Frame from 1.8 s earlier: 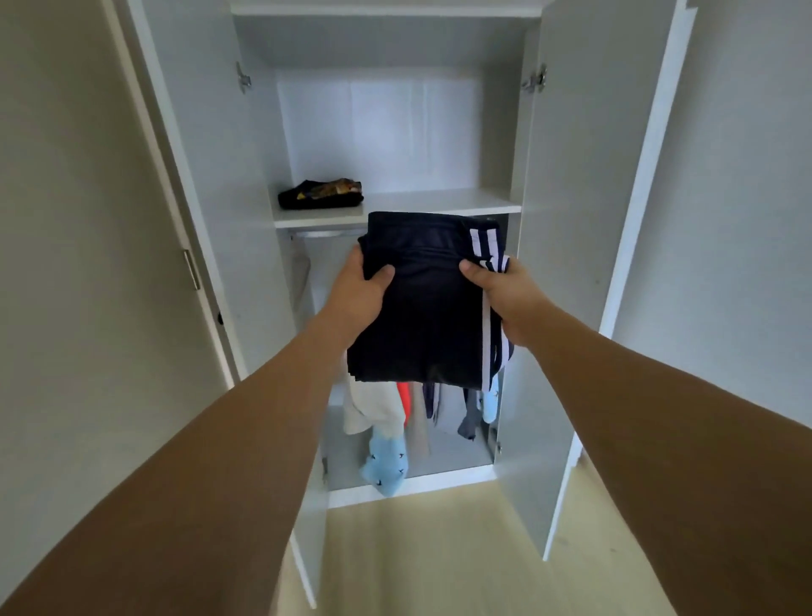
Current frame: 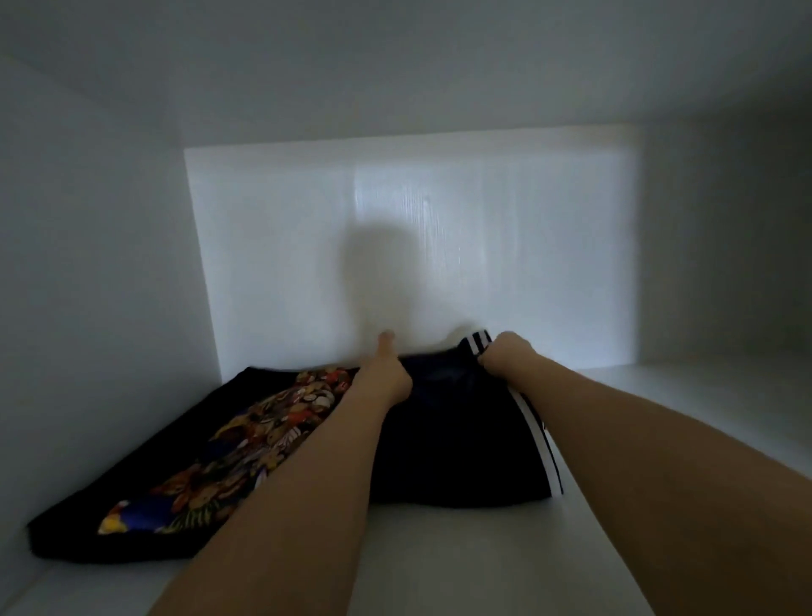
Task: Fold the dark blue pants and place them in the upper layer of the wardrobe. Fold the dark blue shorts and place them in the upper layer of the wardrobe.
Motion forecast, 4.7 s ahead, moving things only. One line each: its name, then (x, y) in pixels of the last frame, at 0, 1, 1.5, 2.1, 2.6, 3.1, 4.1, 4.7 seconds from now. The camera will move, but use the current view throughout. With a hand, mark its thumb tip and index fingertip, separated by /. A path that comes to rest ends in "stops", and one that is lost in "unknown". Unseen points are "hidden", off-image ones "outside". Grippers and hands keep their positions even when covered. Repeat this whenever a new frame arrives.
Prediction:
dark blue striped folded garment: (457, 432) (397, 403) (431, 392) (431, 392) hidden hidden hidden hidden
left hand: (400, 372)/(394, 339) (375, 534)/(334, 473) (699, 604)/(608, 473) unknown
right hand: (482, 348)/(492, 352) (536, 511)/(526, 444) outside unknown

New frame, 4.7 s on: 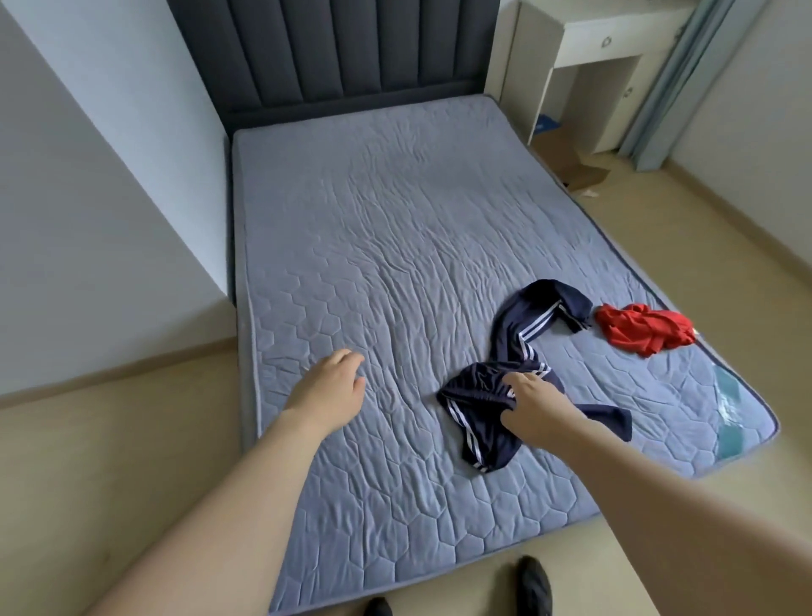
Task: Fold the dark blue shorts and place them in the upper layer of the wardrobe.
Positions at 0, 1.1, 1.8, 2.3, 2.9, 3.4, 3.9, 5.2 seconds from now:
dark blue elastic-waist track pants: (514, 366) (520, 378) (594, 256) (617, 66) outside outside outside outside
left hand: (361, 371)/(362, 353) (468, 386)/(474, 383) (554, 257)/(559, 222) outside unknown
right hand: (511, 411)/(506, 384) (526, 388)/(523, 386) (696, 47)/(685, 59) outside outside outside unknown

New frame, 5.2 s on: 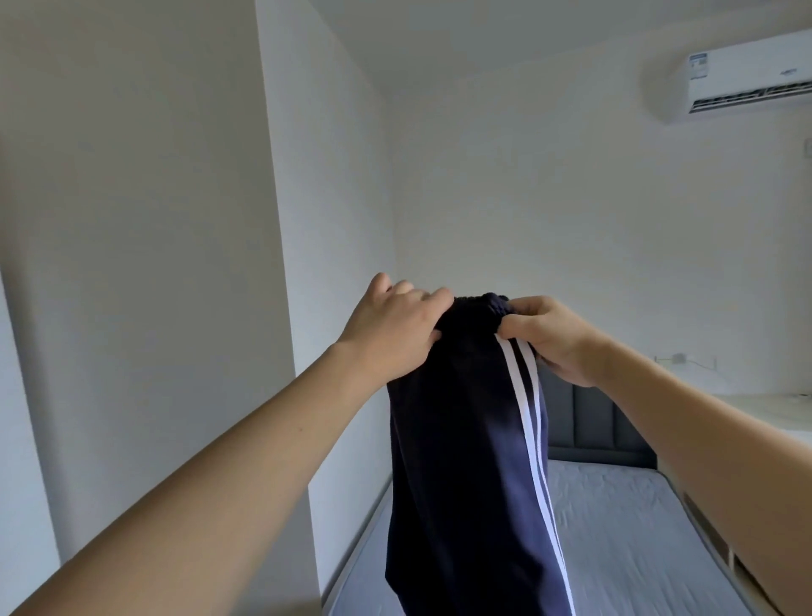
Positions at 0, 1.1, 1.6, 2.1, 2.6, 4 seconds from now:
dark blue elastic-waist track pants: (472, 464) (380, 440) (399, 487) outside outside outside
left hand: (438, 323)/(437, 305) (361, 346)/(368, 341) (374, 417)/(382, 414) outside outside outside
right hand: (494, 336)/(485, 338) (421, 344)/(415, 338) (447, 425)/(449, 412) outside outside outside

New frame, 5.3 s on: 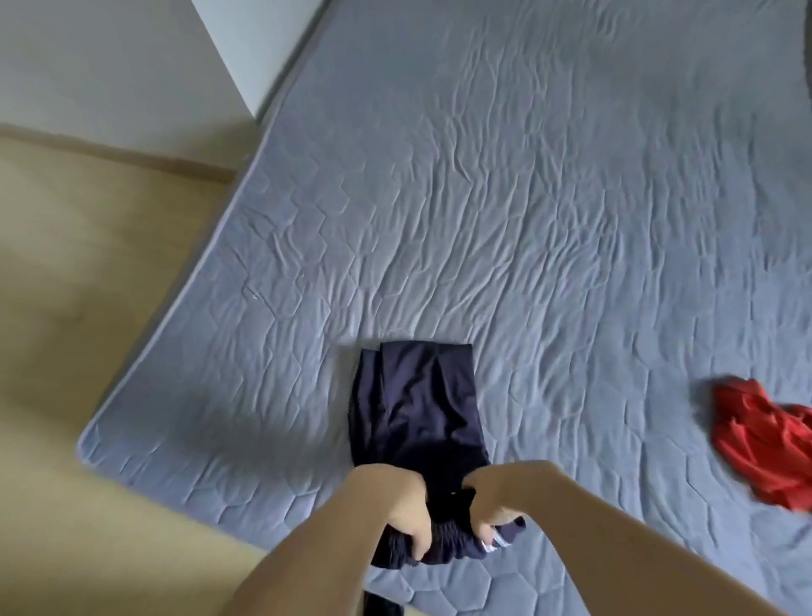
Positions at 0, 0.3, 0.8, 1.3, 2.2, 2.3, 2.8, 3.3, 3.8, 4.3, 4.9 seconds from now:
dark blue elastic-waist track pants: (425, 438) (436, 428) (427, 407) (423, 402) hidden hidden hidden hidden hidden hidden hidden
left hand: (419, 556)/(408, 529) (415, 437)/(411, 420) (423, 364)/(397, 370) (406, 352)/(407, 358) unknown
right hand: (494, 536)/(473, 514) (481, 440)/(478, 421) (434, 369)/(479, 369) (441, 367)/(440, 378) unknown

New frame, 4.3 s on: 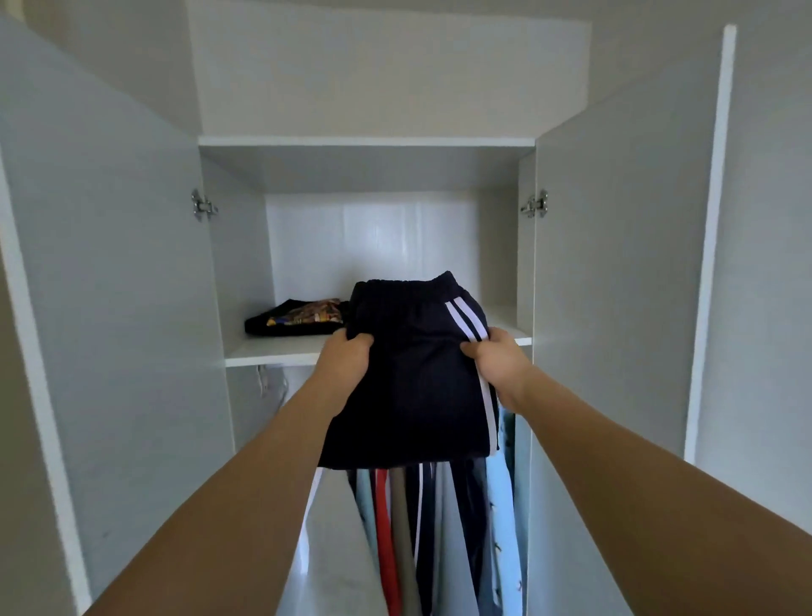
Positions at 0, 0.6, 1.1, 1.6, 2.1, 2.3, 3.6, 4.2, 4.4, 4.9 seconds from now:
dark blue elastic-waist track pants: (412, 375) (430, 288) (434, 267) (446, 296) (445, 307) (446, 299) (422, 283) hidden hidden hidden
left hand: (369, 334)/(375, 329) (408, 273)/(416, 278) (417, 257)/(422, 257) (425, 275)/(422, 276) (425, 312)/(424, 311) (429, 292)/(426, 298) (709, 238)/(720, 221) unknown
right hand: (464, 344)/(458, 335) (465, 270)/(466, 269) (463, 253)/(471, 252) (458, 277)/(468, 273) (463, 308)/(464, 305) (462, 298)/(466, 293) outside unknown

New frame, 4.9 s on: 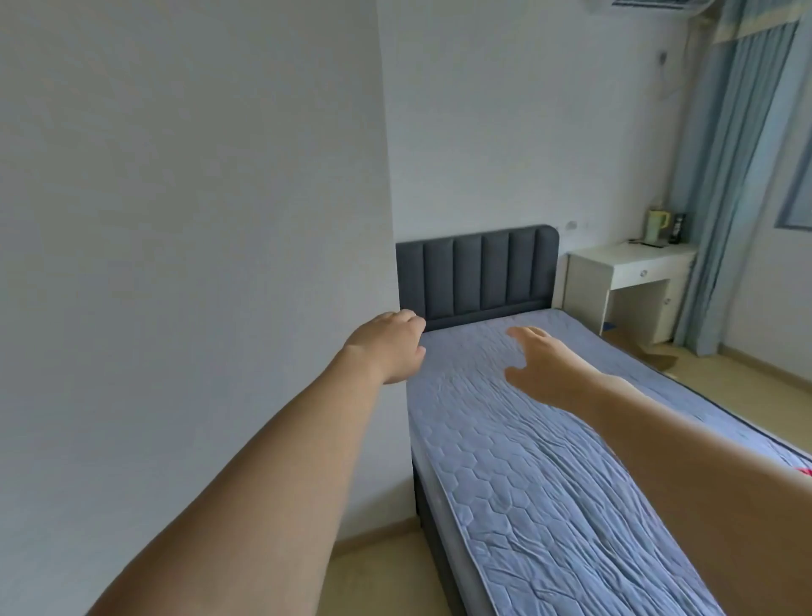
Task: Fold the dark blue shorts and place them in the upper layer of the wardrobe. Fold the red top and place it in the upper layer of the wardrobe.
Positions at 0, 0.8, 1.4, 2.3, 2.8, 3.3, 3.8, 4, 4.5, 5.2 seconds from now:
red collared top: (806, 471) (806, 471) (806, 471) (806, 471) outside outside outside outside outside outside
left hand: (418, 338)/(415, 328) (637, 368)/(617, 358) (768, 389)/(741, 384) outside outside outside outside outside outside outside
right hand: (506, 365)/(507, 322) (717, 381)/(693, 351) outside outside outside outside outside outside outside outside

